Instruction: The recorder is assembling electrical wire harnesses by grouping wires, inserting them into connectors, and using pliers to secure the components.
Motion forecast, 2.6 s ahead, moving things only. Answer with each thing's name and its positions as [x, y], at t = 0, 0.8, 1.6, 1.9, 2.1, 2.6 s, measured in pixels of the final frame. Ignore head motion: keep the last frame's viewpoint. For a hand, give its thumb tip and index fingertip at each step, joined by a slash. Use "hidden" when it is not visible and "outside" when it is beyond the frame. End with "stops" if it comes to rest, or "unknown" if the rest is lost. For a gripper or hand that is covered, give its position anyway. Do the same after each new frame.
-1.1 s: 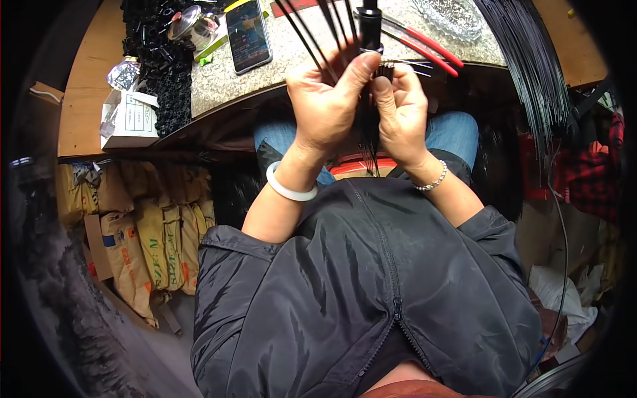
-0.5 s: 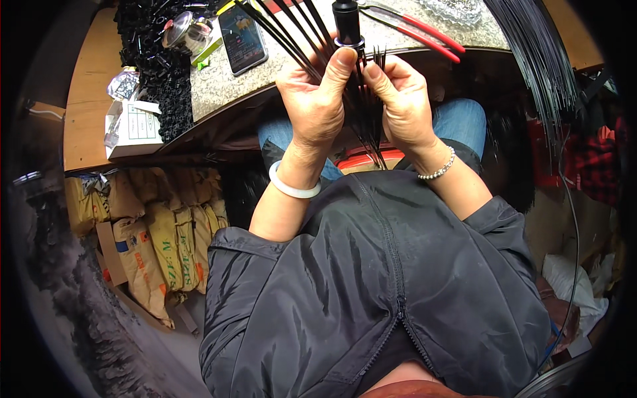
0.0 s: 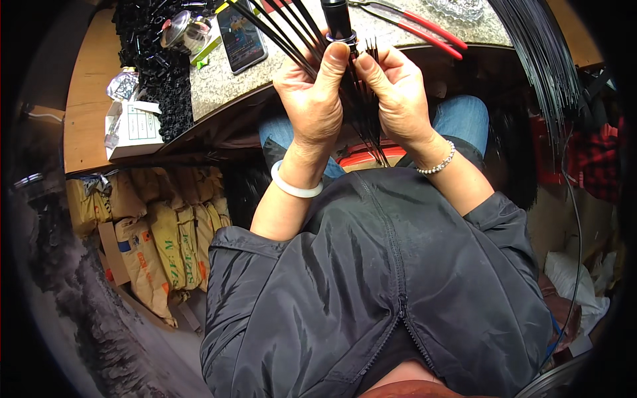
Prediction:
left hand: [340, 46]/[338, 31] [337, 46]/[327, 30] stops
right hand: [360, 57]/[347, 52] [356, 64]/[350, 57] [348, 66]/[342, 57] [350, 61]/[339, 60] [349, 63]/[340, 59] [349, 69]/[341, 63]

